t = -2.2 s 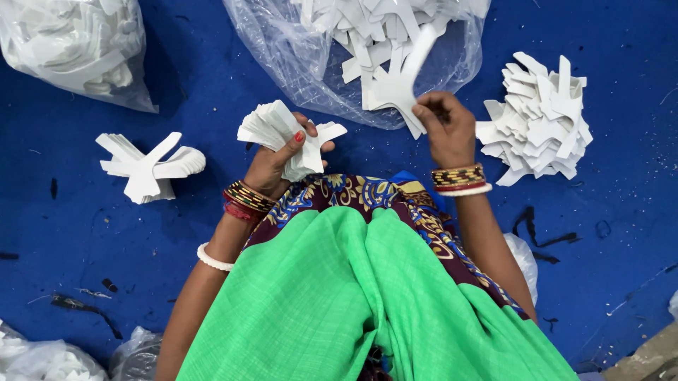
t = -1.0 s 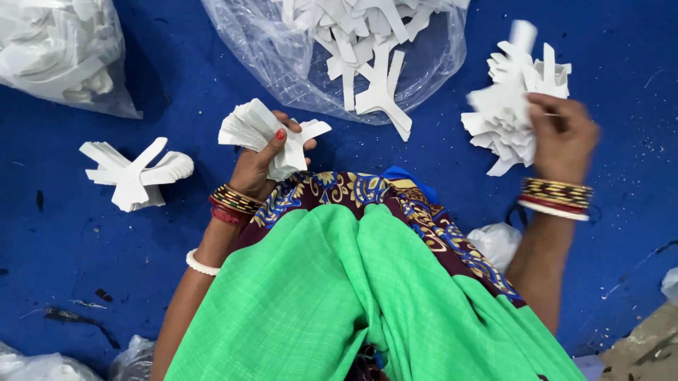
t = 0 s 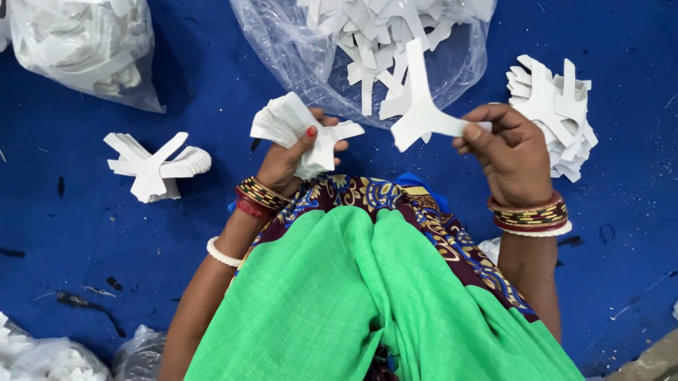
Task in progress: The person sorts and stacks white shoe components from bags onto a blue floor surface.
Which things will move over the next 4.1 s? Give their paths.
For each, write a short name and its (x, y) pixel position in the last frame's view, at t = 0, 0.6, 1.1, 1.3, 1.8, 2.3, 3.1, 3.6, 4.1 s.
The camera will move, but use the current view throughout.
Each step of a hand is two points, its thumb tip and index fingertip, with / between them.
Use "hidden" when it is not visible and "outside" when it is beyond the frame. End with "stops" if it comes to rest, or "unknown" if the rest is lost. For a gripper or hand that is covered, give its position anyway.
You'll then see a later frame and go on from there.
thick stack of white Y-shaped pieces: (302, 132) (320, 146) (309, 140) (309, 138) (305, 136) (298, 136) (309, 136) (322, 139) (308, 136)
white Y-shaped shoe piece: (422, 116) (342, 152) hidden hidden hidden hidden hidden hidden hidden
white Y-shaped shoe piece: (397, 104) (404, 106) (413, 135) (450, 146) (560, 132) (555, 134) stops
white Y-shaped shoe piece: hidden hidden hidden hidden hidden (401, 96) (417, 123) (354, 139) (327, 142)
left hand: (312, 130)/(321, 113) (337, 154)/(344, 131) (325, 141)/(333, 128) (323, 140)/(332, 127) (321, 136)/(328, 123) (315, 137)/(320, 121) (327, 136)/(334, 120) (334, 134)/(344, 114) (325, 141)/(332, 119)
right hand: (470, 128)/(470, 116) (395, 128)/(403, 120) (420, 126)/(422, 118) (460, 134)/(456, 125) (575, 120)/(572, 102) (404, 106)/(411, 97) (463, 116)/(465, 108) (393, 129)/(393, 121) (394, 94)/(396, 77)

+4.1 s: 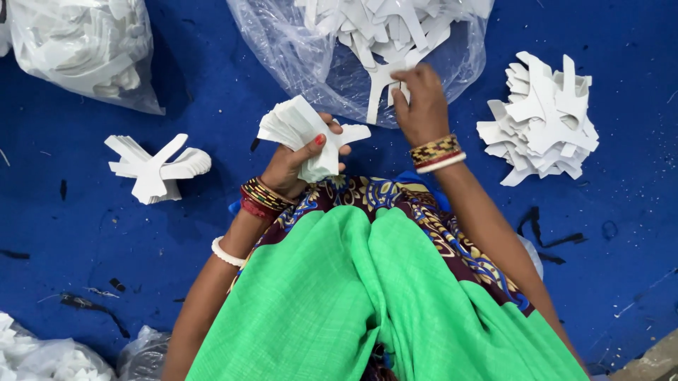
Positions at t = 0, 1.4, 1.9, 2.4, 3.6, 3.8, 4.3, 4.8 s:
white Y-shaped shoe piece: (386, 75) (562, 112) (562, 112) hidden hidden hidden hidden hidden
white Y-shaped shoe piece: (414, 55) (429, 64) (454, 95) (566, 110) (566, 110) (566, 110) hidden hidden
white Y-shaped shoe piece: hidden (410, 67) (410, 67) (410, 67) (407, 73) (437, 77) (565, 125) (565, 125)
right hand: (393, 92)/(395, 75) (420, 74)/(437, 71) (468, 110)/(473, 95) (608, 128)/(608, 108) (426, 73)/(423, 64) (451, 83)/(449, 73) (609, 115)/(609, 94) (419, 34)/outside

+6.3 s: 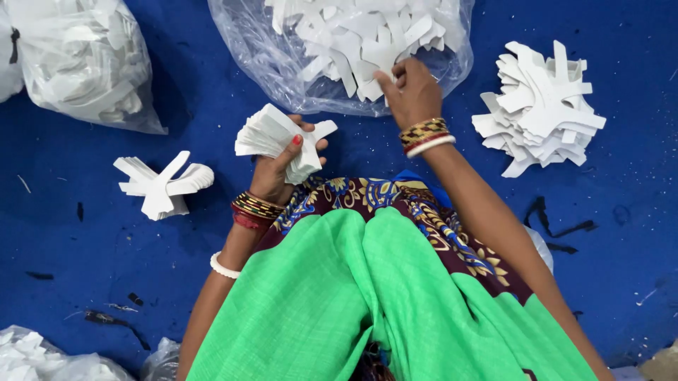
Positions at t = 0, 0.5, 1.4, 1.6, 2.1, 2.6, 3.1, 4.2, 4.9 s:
thick stack of white Y-shaped pieces: (282, 139) (277, 140) (279, 141) (280, 138) (280, 139) (279, 139) (284, 142) (295, 140) (304, 144)
white Y-shaped shoe piece: (383, 56) (418, 78) (555, 105) (555, 105) hidden hidden hidden hidden hidden
white Y-shaped shoe piece: hidden (384, 84) (389, 84) (419, 93) (558, 82) stops
white Y-shaped shoe piece: hidden hidden hidden (383, 71) (383, 71) (390, 71) (405, 48) (327, 140) (327, 150)
white Y-shaped shoe piece: hidden hidden hidden hidden hidden hidden hidden (447, 43) (460, 53)
left hand: (298, 137)/(299, 118) (294, 139)/(295, 118) (295, 139)/(295, 120) (294, 135)/(296, 116) (298, 138)/(300, 117) (295, 137)/(297, 117) (303, 140)/(305, 120) (316, 140)/(319, 111) (317, 145)/(322, 123)
right hand: (380, 76)/(395, 76) (408, 98)/(418, 94) (397, 96)/(410, 85) (435, 100)/(442, 93) (481, 87)/(483, 76) (410, 75)/(417, 74) (400, 53)/(423, 47) (351, 134)/(354, 122) (471, 52)/(480, 48)

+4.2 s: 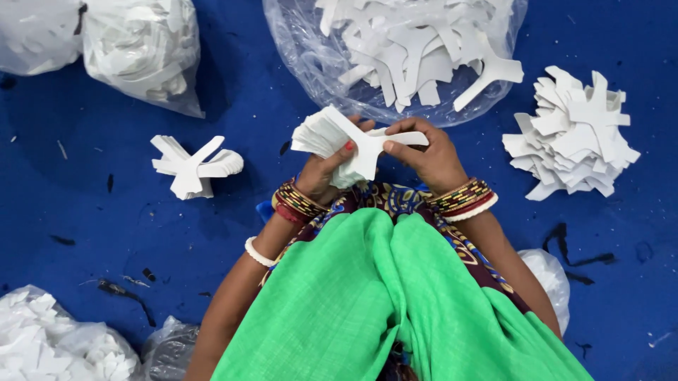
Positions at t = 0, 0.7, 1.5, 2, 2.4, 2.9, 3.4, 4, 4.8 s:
thick stack of white Y-shaped pieces: (334, 143) (343, 148) (336, 148) (330, 148) (325, 141) (325, 141) (326, 139) (333, 135) (352, 148)
white Y-shaped shoe piece: (367, 146) (366, 155) (360, 155) (354, 155) hidden hidden hidden hidden hidden
white Y-shaped shoe piece: (496, 70) (502, 81) (611, 141) (598, 139) (598, 139) (598, 139) (598, 139) hidden hidden
white Y-shaped shoe piece: hidden hidden hidden hidden (457, 109) (464, 109) (447, 97) (445, 136) (365, 152)
white Y-shaped shoe piece: hidden hidden hidden hidden (421, 129) (424, 130) (449, 128) stops
left hand: (355, 145)/(360, 119) (356, 149)/(361, 130) (351, 149)/(355, 130) (347, 150)/(350, 132) (340, 142)/(344, 124) (340, 140)/(344, 121) (343, 139)/(345, 120) (347, 138)/(356, 118) (370, 160)/(383, 142)
right hand: (389, 144)/(393, 133) (511, 82)/(521, 80) (603, 161)/(627, 164) (466, 51)/(450, 17) (455, 146)/(450, 104) (430, 136)/(436, 125) (450, 109)/(449, 103) (485, 140)/(490, 105) (374, 151)/(358, 120)

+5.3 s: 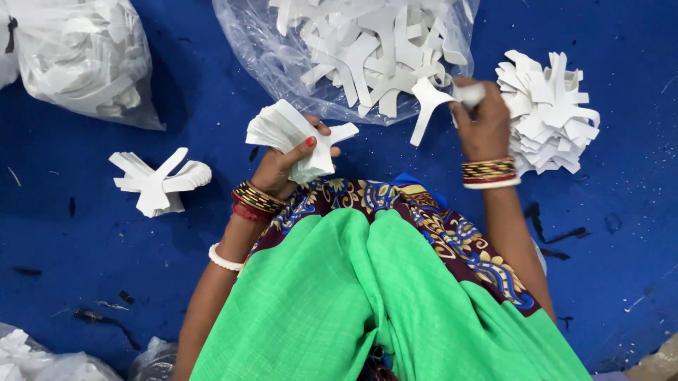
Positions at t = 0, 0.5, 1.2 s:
thick stack of white Y-shaped pieces: (295, 138) (288, 137) (308, 133)
white Y-shaped shoe piece: (429, 97) (395, 116) (400, 124)
left hand: (313, 143)/(316, 123) (312, 142)/(314, 122) (334, 135)/(334, 111)
right hand: (450, 109)/(456, 88) (416, 137)/(423, 94) (393, 116)/(387, 105)

